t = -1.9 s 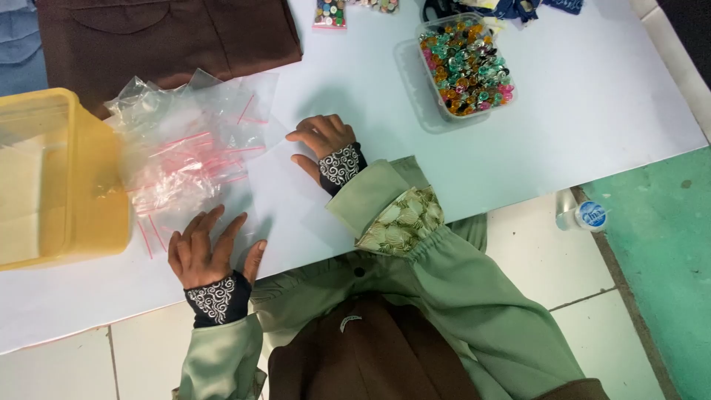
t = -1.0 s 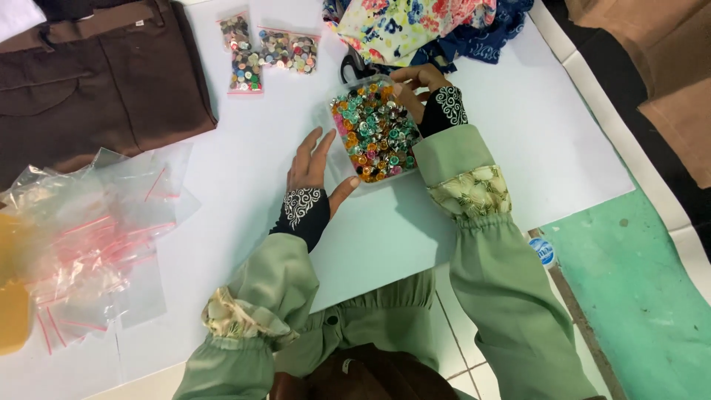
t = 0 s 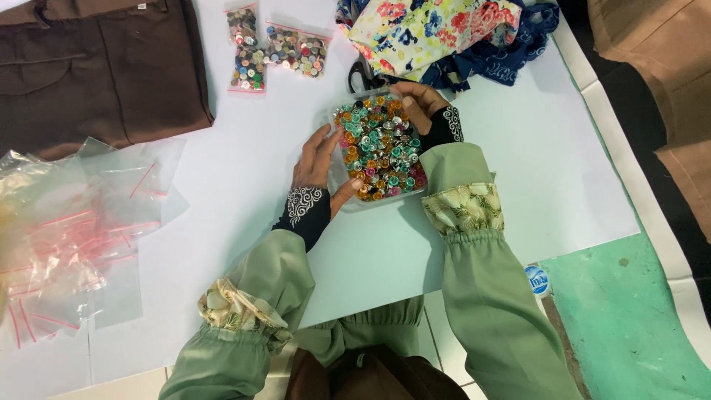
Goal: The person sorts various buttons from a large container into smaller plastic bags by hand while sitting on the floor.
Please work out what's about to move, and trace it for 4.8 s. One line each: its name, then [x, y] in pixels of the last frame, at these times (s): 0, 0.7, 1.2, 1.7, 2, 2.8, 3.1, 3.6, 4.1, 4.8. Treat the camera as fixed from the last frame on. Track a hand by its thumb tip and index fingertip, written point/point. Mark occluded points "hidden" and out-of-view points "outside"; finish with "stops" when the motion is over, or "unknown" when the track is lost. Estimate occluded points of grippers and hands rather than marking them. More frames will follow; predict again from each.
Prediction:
clear plastic tub of colorful buttons: [379, 148] [378, 152] [378, 155] [373, 150] [370, 150] [368, 155] [369, 167] stops
left hand: [364, 178]/[341, 127] [357, 184]/[336, 135] [353, 182]/[334, 135] [355, 146]/[359, 126] [358, 140]/[356, 126] [356, 148]/[359, 127] [356, 152]/[356, 132] [358, 147]/[363, 143] [365, 150]/[358, 145] [380, 172]/[382, 160]
right hand: [405, 97]/[398, 86] [398, 100]/[389, 91] [398, 106]/[387, 97] [397, 103]/[385, 96] [396, 106]/[384, 100] [398, 106]/[388, 101] [399, 118]/[393, 105] [388, 161]/[376, 150] [389, 160]/[388, 154] [391, 152]/[399, 154]

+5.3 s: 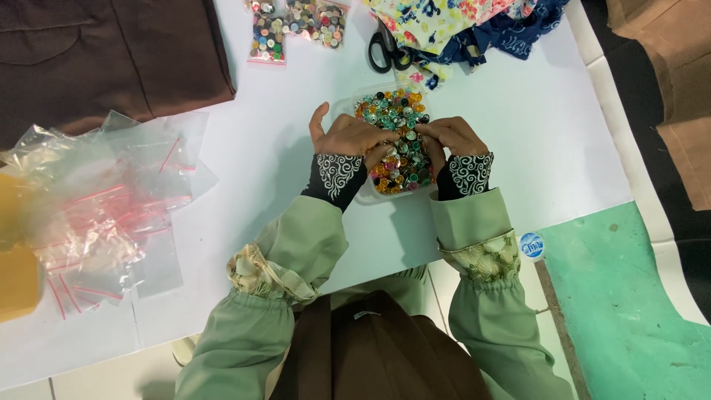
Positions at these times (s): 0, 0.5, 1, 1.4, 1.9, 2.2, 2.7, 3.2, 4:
round silver button: hidden [381, 151] [370, 145] [407, 147] [345, 141] [300, 144] [289, 163] [267, 178] [255, 171]
left hand: [397, 145]/[402, 135] [387, 155]/[393, 145] [374, 153]/[376, 141] [405, 154]/[407, 142] [357, 153]/[352, 135] [312, 147]/[307, 133] [297, 165]/[288, 151] [271, 181]/[266, 173] [257, 167]/[251, 161]
right hand: [420, 134]/[421, 120] [425, 146]/[414, 136] [422, 139]/[413, 130] [425, 149]/[414, 135] [372, 160]/[370, 151] [331, 179]/[328, 174] [325, 175]/[313, 172] [289, 181]/[278, 171] [284, 177]/[283, 175]

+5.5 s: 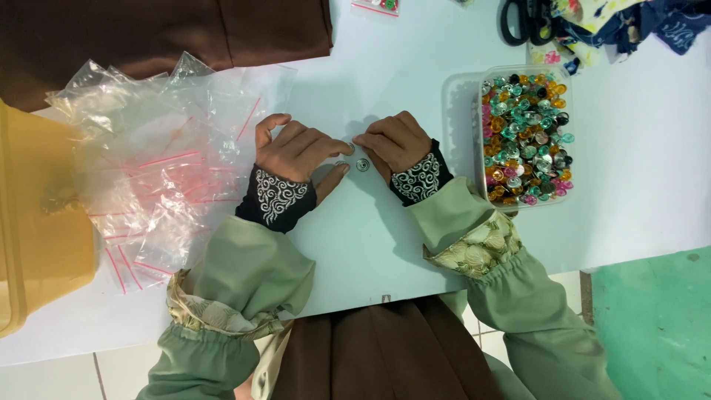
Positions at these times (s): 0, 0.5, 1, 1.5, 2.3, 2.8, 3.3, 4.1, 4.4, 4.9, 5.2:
left hand: [342, 157]/[346, 151] [378, 171]/[379, 165] [540, 162]/[550, 166] [528, 132]/[531, 145] [422, 155]/[427, 156] [333, 151]/[332, 157] [333, 155]/[329, 155] [332, 153]/[327, 148] [350, 174]/[336, 144] [348, 174]/[337, 152] [353, 179]/[340, 150]
right hand: [361, 138]/[358, 137] [449, 168]/[443, 166] [574, 180]/[578, 175] [557, 195]/[558, 181] [542, 232]/[494, 191] [359, 156]/[354, 155] [366, 148]/[359, 149] [371, 147]/[366, 141] [349, 179]/[349, 142] [354, 175]/[353, 153] [353, 175]/[352, 151]

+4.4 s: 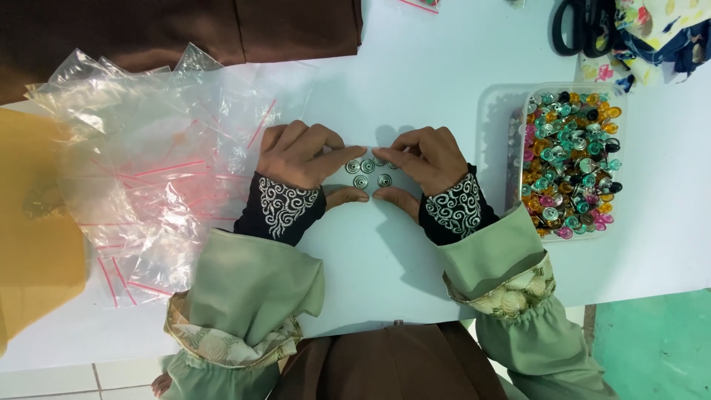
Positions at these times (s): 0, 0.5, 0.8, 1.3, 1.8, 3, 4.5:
left hand: [373, 185]/[359, 150] [370, 184]/[359, 159] [376, 190]/[364, 157] [394, 186]/[393, 148] [645, 215]/[626, 206] [621, 240]/[635, 227] [371, 191]/[361, 189]
right hand: [370, 189]/[373, 147] [375, 183]/[376, 159] [375, 184]/[376, 157] [400, 217]/[404, 191] [579, 192]/[592, 175] [625, 179]/[621, 159] [390, 184]/[393, 178]

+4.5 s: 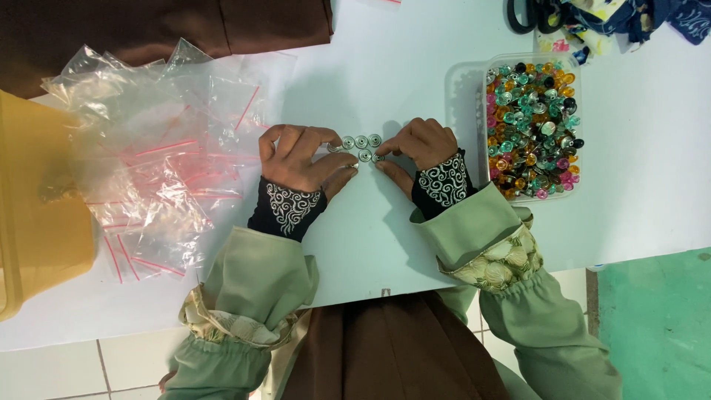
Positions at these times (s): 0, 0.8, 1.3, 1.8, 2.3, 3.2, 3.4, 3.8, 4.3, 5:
left hand: [356, 158]/[347, 158] [337, 143]/[335, 131] [359, 155]/[355, 134] [357, 154]/[350, 131] [355, 158]/[347, 129] [343, 168]/[327, 107] [338, 167]/[326, 109] [426, 183]/[426, 137] [616, 81]/[579, 87] [600, 135]/[584, 125]
right hand: [376, 157]/[378, 151] [383, 141]/[375, 126] [365, 159]/[365, 128] [363, 160]/[361, 134] [365, 157]/[362, 132] [388, 146]/[378, 117] [405, 142]/[388, 117] [462, 179]/[459, 145] [560, 133]/[572, 114] [591, 128]/[602, 124]

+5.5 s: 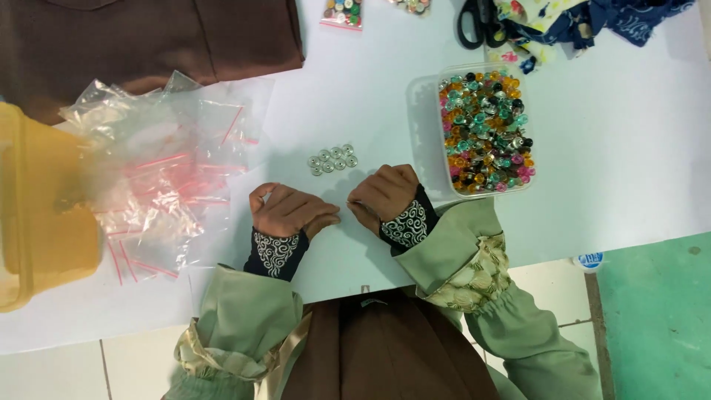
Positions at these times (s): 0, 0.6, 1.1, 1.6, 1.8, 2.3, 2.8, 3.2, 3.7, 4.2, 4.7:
round silver button: [348, 149] [348, 149] [348, 149] [348, 149] [348, 149] [348, 149] [345, 160] [343, 157] [339, 157] [335, 157] [333, 158]
round silver button: [351, 161] [351, 161] [351, 161] hidden hidden hidden [348, 170] hidden hidden hidden [337, 169]
round silver button: hidden [319, 202] [327, 189] stops
left hand: [341, 213]/[335, 212] [328, 199]/[317, 196] [331, 184]/[320, 182] [327, 181]/[320, 181] [328, 180]/[322, 179] [328, 182]/[321, 180] [302, 163]/[302, 163] stops
right hand: [348, 199]/[351, 199] [346, 195]/[347, 184] [342, 190]/[345, 184] [348, 183]/[348, 180] [348, 185]/[348, 179] [345, 185]/[343, 178] [353, 164]/[346, 153] [342, 169]/[333, 162] [336, 177]/[324, 175] [345, 179]/[327, 173] [369, 161]/[347, 157]

